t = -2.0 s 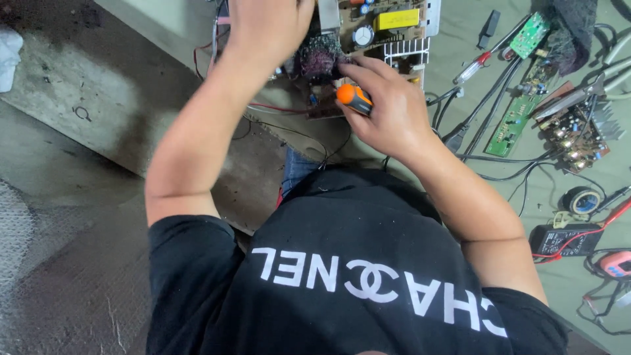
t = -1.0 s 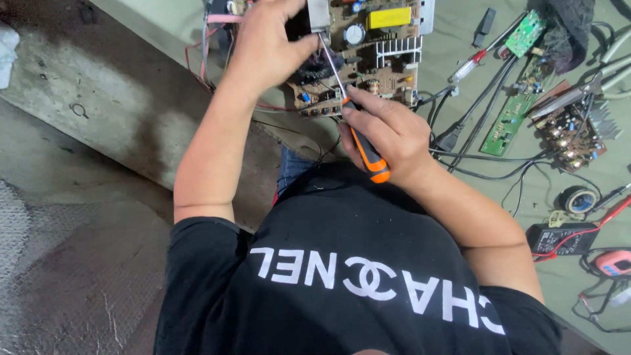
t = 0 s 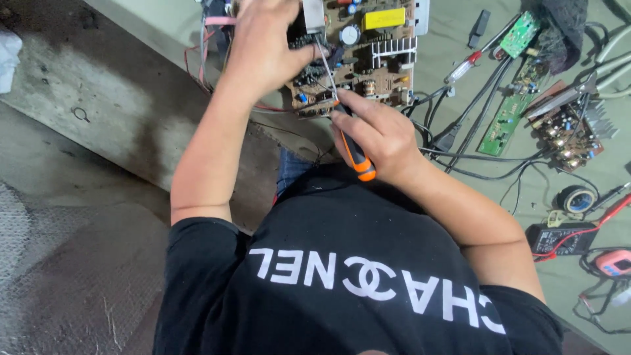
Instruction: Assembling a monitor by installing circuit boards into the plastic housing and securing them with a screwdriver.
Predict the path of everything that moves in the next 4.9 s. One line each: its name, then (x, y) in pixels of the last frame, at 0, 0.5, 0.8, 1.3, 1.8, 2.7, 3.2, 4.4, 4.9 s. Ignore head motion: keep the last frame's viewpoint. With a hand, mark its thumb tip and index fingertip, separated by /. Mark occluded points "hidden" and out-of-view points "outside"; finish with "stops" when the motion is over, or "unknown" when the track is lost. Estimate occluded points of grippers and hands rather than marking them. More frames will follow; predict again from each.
left hand: (323, 50)/(312, 5) (308, 56)/(306, 23) (310, 50)/(310, 30) (309, 60)/(314, 39) (310, 56)/(313, 34) (312, 62)/(318, 39) (314, 60)/(318, 39) (307, 65)/(313, 55) (307, 64)/(308, 36)
right hand: (334, 126)/(337, 119) (336, 119)/(337, 114) (339, 114)/(338, 112) (341, 123)/(344, 122) (337, 118)/(341, 115) (339, 126)/(341, 121) (340, 124)/(340, 121) (338, 127)/(334, 123) (334, 127)/(328, 122)

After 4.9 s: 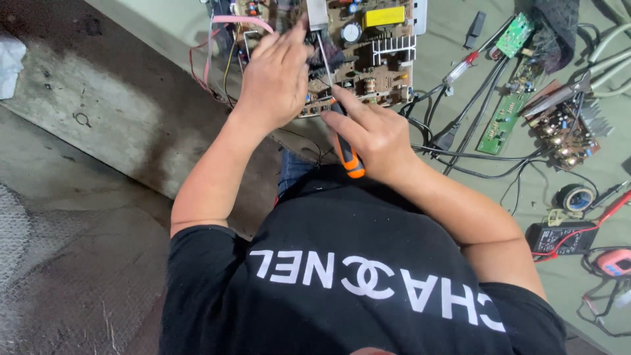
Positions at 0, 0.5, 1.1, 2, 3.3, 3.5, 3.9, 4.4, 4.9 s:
left hand: (306, 63)/(307, 35) (306, 69)/(310, 48) (305, 67)/(306, 32) (311, 63)/(312, 61) (316, 65)/(313, 67) (316, 66)/(314, 64) (315, 63)/(314, 63) (313, 68)/(310, 70) (313, 66)/(308, 64)

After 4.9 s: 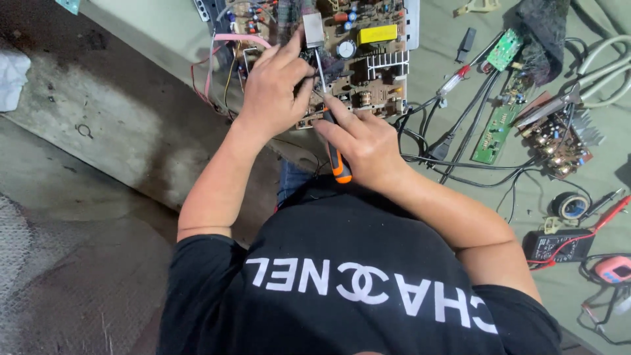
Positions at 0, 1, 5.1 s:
orange and black screwdriver: (329, 116) (331, 118) (438, 112)
dark knitted cleaning rag: (317, 65) (319, 63) (302, 60)
right hand: (328, 131)/(318, 124) (326, 132)/(320, 124) (321, 85)/(317, 70)

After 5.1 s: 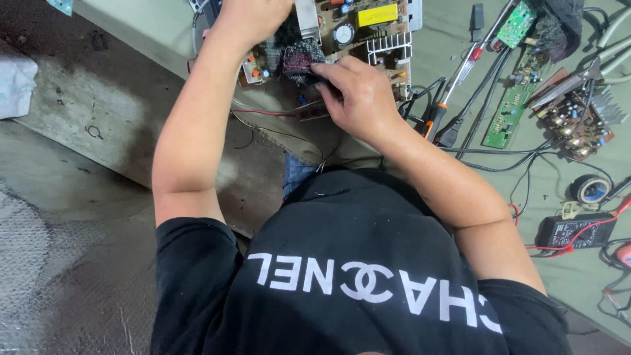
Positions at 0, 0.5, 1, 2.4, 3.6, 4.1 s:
orange and black screwdriver: (443, 104) (443, 111) (453, 143) (340, 121) stops
dark knitted cleaning rag: (299, 57) (308, 66) (306, 68) (309, 63) (313, 59) (311, 56)
right hand: (320, 82)/(315, 67) (450, 133)/(431, 117) (453, 145)/(443, 130) (341, 145)/(336, 138) (340, 140)/(334, 133) (342, 144)/(338, 138)

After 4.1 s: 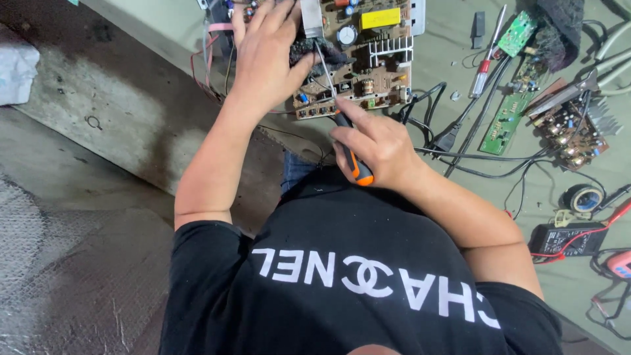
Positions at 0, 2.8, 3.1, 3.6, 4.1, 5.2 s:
orange and black screwdriver: (341, 116) (451, 96) (447, 92) stops
dark knitted cleaning rag: (314, 53) hidden (326, 14) outside outside outside
right hand: (341, 141)/(337, 134) (441, 134)/(425, 111) (428, 107)/(432, 87) (414, 114)/(415, 103) (415, 108)/(415, 99) (400, 114)/(421, 81)

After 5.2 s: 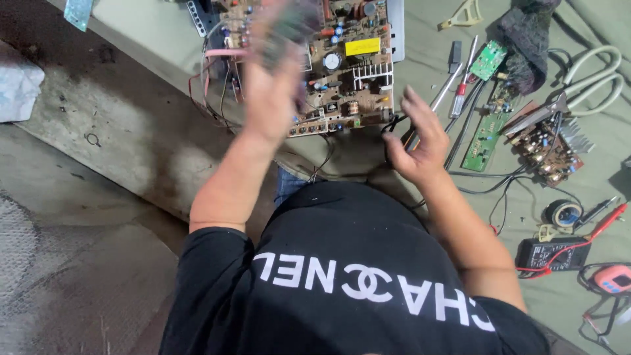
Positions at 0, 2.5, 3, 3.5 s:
dark knitted cleaning rag: (291, 30) (369, 40) (405, 25) outside
left hand: (290, 44)/(284, 10) (336, 70)/(338, 44) stops
right hand: (385, 132)/(403, 103) (377, 53)/(375, 27) (403, 26)/(393, 15) outside

